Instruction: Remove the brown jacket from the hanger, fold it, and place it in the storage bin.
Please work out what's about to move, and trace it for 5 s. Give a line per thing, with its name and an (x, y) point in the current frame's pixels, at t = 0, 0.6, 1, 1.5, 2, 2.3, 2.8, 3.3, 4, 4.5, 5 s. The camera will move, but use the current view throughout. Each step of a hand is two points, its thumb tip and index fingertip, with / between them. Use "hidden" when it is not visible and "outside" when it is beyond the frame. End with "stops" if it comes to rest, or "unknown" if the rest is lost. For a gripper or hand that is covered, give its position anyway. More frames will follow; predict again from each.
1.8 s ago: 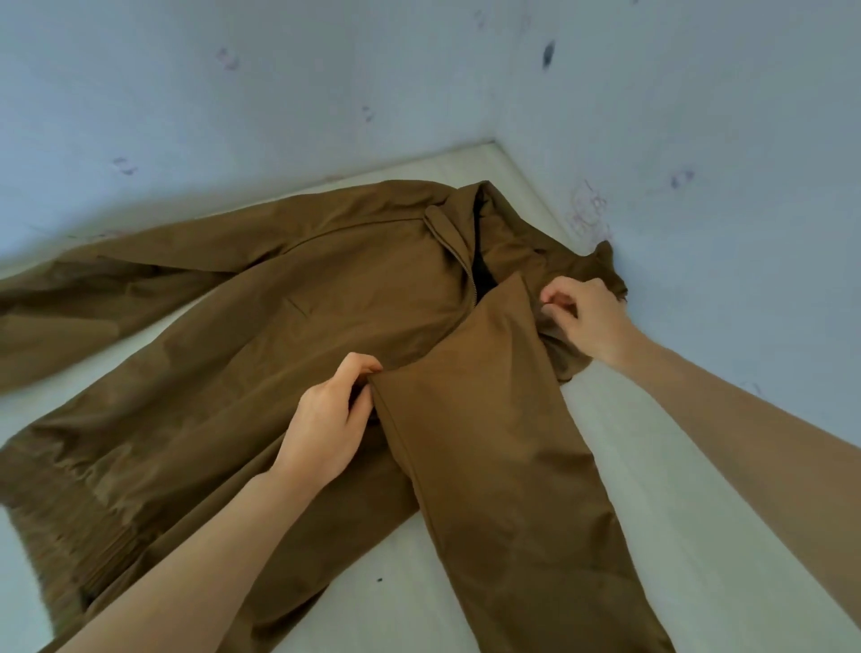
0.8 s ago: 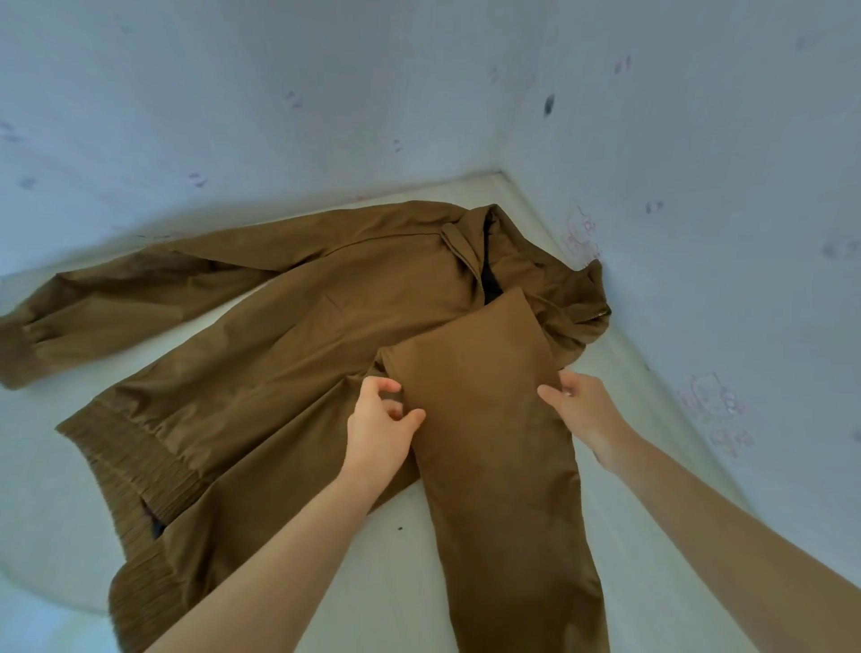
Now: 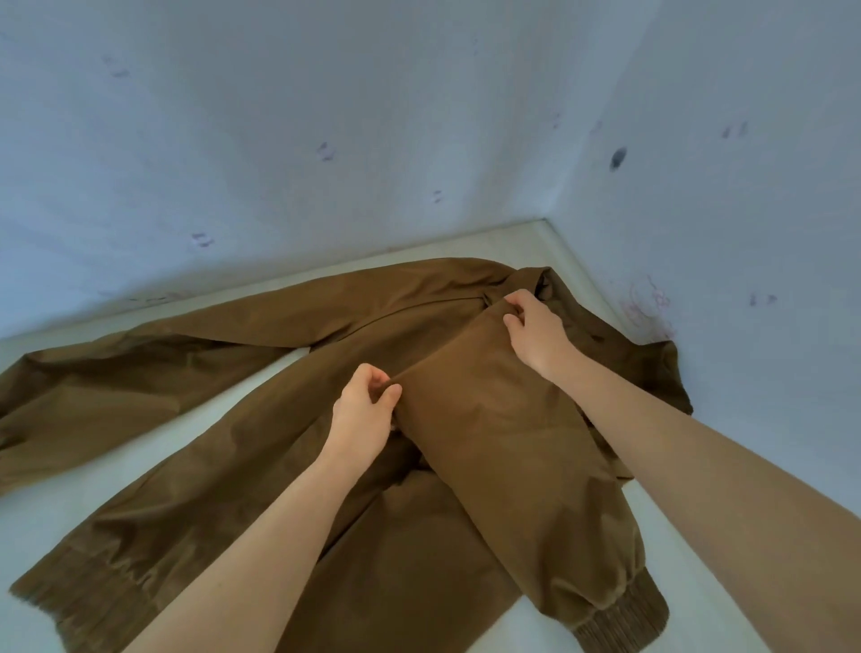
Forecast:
brown jacket: (370, 451) (383, 448) (389, 454) (402, 464) (396, 458) (393, 453) (382, 457) (379, 433) (378, 423) (380, 438) (370, 471)
left hand: (396, 383)/(393, 382) (413, 423)/(416, 396) (518, 563)/(531, 502) (554, 552)/(567, 528) (480, 458)/(483, 470) (489, 485)/(478, 495) (493, 493)/(484, 442) (290, 349)/(293, 334) (317, 303)/(308, 298) (355, 394)/(339, 349) (256, 465)/(247, 415)
right hand: (509, 311)/(505, 297) (483, 337)/(483, 322) (600, 462)/(569, 422) (603, 484)/(573, 458) (539, 381)/(549, 389) (551, 406)/(549, 393) (496, 426)/(498, 388) (488, 260)/(488, 262) (452, 251)/(451, 247) (515, 304)/(510, 285) (431, 375)/(382, 326)

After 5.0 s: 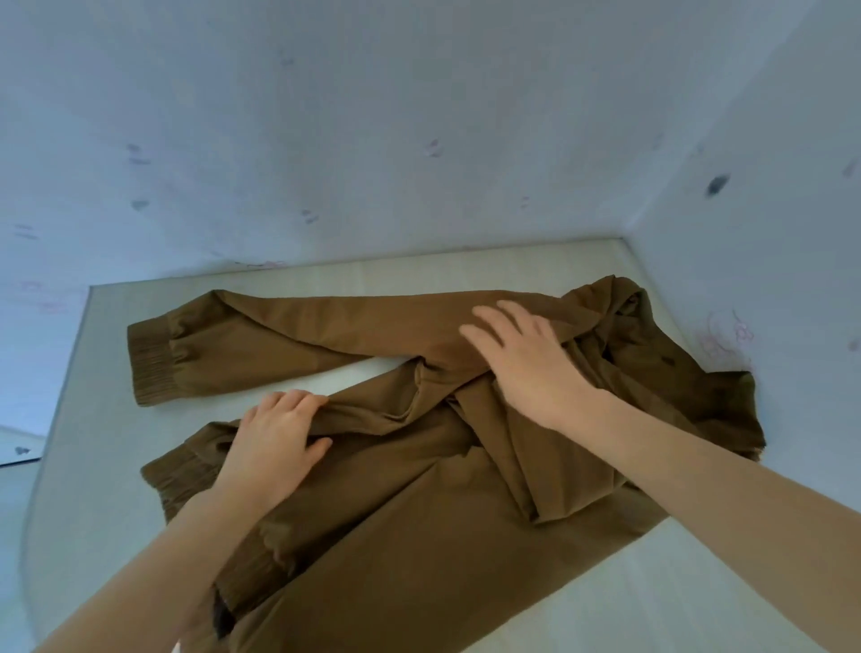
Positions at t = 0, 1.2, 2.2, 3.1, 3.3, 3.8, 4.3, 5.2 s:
brown jacket: (437, 451) (434, 473) (439, 441) (456, 486) (458, 484) (486, 485) (491, 484) (510, 483)
left hand: (334, 426)/(329, 380) (313, 456)/(312, 445) (430, 326)/(381, 303) (501, 463)/(494, 457) (512, 437)/(515, 437) (556, 486)/(544, 506) (564, 455)/(551, 452) (543, 344)/(538, 328)
right hand: (505, 370)/(467, 317) (451, 441)/(409, 412) (498, 268)/(497, 291) (560, 388)/(568, 379) (571, 372)/(570, 397) (683, 475)/(677, 463) (650, 410)/(635, 421) (659, 372)/(624, 377)

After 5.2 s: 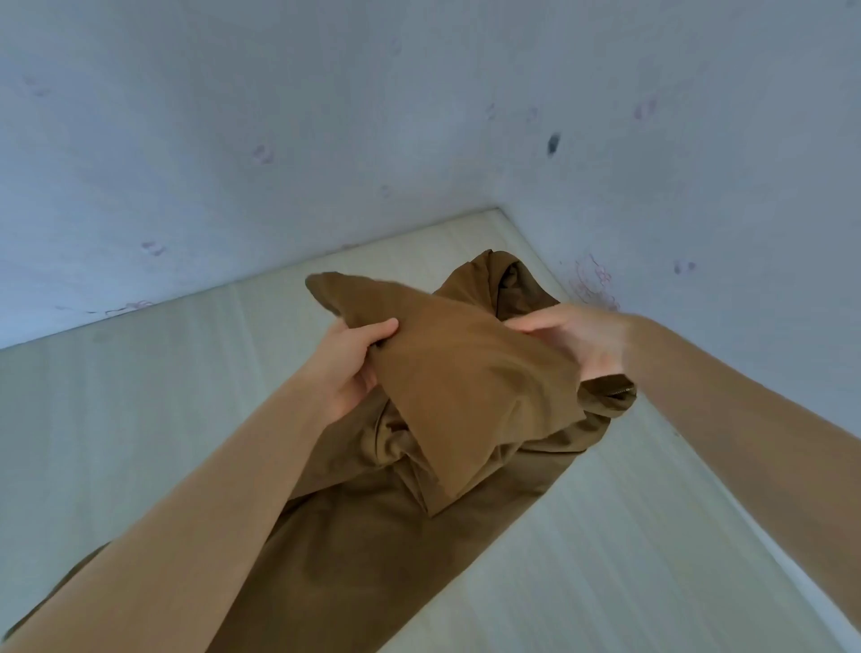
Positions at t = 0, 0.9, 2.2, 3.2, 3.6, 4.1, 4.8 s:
brown jacket: (390, 471) (393, 465) (400, 472) (296, 610) (267, 636) outside (331, 541)
left hand: (400, 330)/(397, 315) (381, 338)/(370, 283) (392, 440)/(429, 404) outside/(185, 603) outside/(103, 630) outside (223, 473)/(248, 468)
right hand: (504, 333)/(484, 343) (416, 450)/(423, 390) (475, 453)/(497, 399) outside outside outside outside

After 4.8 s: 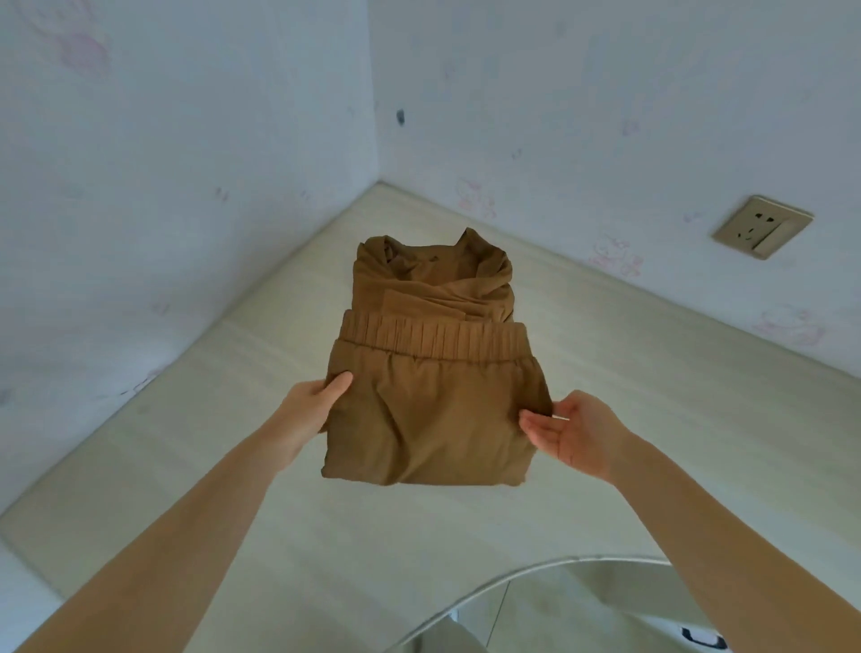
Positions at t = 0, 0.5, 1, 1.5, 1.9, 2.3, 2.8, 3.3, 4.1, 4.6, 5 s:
brown jacket: (435, 370) (432, 363) (435, 370) (434, 386) (425, 427) (415, 459) (432, 383) (435, 389) (432, 399) (429, 492) (531, 607)
left hand: (352, 370)/(353, 382) (344, 387)/(344, 373) (340, 436)/(327, 416) (345, 486)/(349, 426) (315, 486)/(325, 478) (306, 424)/(325, 426) (333, 302)/(343, 328) (345, 342)/(343, 354) (350, 359)/(332, 386) (336, 423)/(336, 438) (447, 483)/(444, 501)
right hand: (553, 417)/(535, 415) (516, 390)/(521, 389) (537, 429)/(550, 430) (535, 499)/(524, 438) (527, 536)/(510, 495) (552, 466)/(532, 477) (538, 320)/(529, 342) (513, 323)/(516, 345) (504, 348)/(519, 376) (526, 456)/(519, 495) (671, 622)/outside

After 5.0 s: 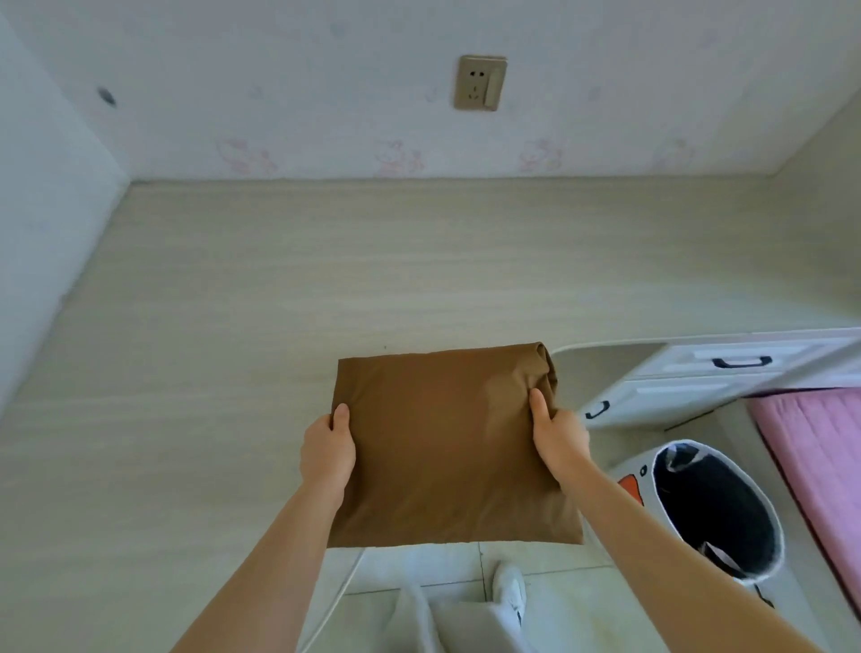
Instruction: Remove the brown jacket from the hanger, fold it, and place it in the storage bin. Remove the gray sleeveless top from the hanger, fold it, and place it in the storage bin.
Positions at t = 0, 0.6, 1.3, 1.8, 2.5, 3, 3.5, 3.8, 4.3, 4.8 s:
brown jacket: (449, 448) (712, 507) (805, 477) (721, 492) (670, 516) (687, 506) (694, 510) (694, 510) (694, 510) hidden
left hand: (337, 403)/(347, 422) (622, 419)/(614, 443) (738, 430)/(726, 437) (678, 474)/(665, 470) (645, 489)/(632, 490) (670, 495)/(654, 477) (790, 496)/(790, 491) outside outside unknown
right hand: (537, 390)/(533, 427) (849, 491)/(815, 526) outside (785, 494)/(785, 509) (722, 520)/(718, 531) (729, 520)/(729, 517) (860, 544)/(852, 537) outside outside unknown

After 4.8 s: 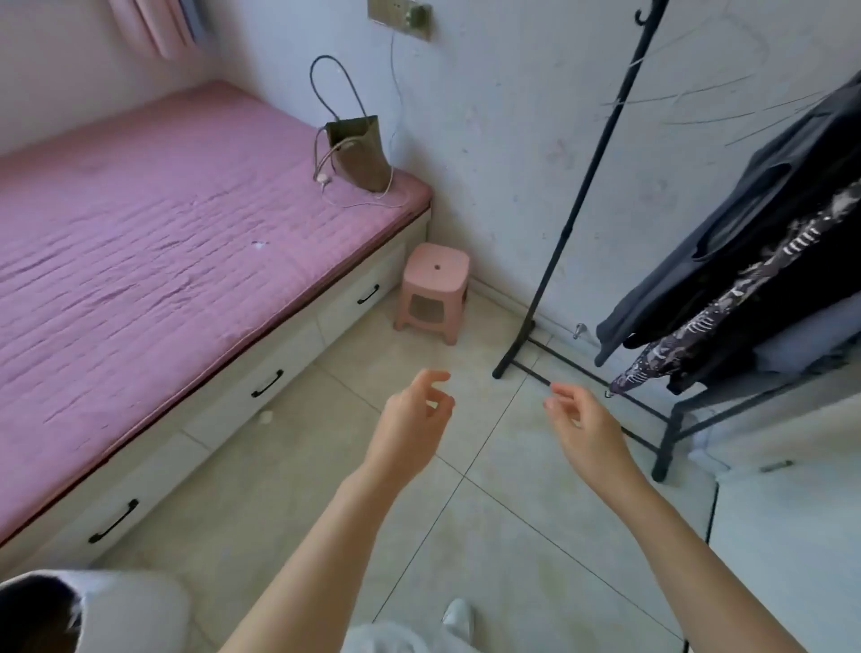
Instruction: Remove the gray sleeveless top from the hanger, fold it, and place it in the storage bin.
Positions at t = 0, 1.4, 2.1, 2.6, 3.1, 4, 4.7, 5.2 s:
gray sleeveless top: (713, 242) (842, 115) (858, 107) (860, 126) outside (829, 226) (744, 129) (755, 124)
left hand: (444, 399)/(450, 378) (854, 106)/(847, 81) outside/(860, 94) outside outside/(847, 134) (798, 115)/(803, 133) (729, 26)/(707, 66) (734, 10)/(714, 51)
right hand: (550, 400)/(546, 387) outside outside outside outside outside outside outside

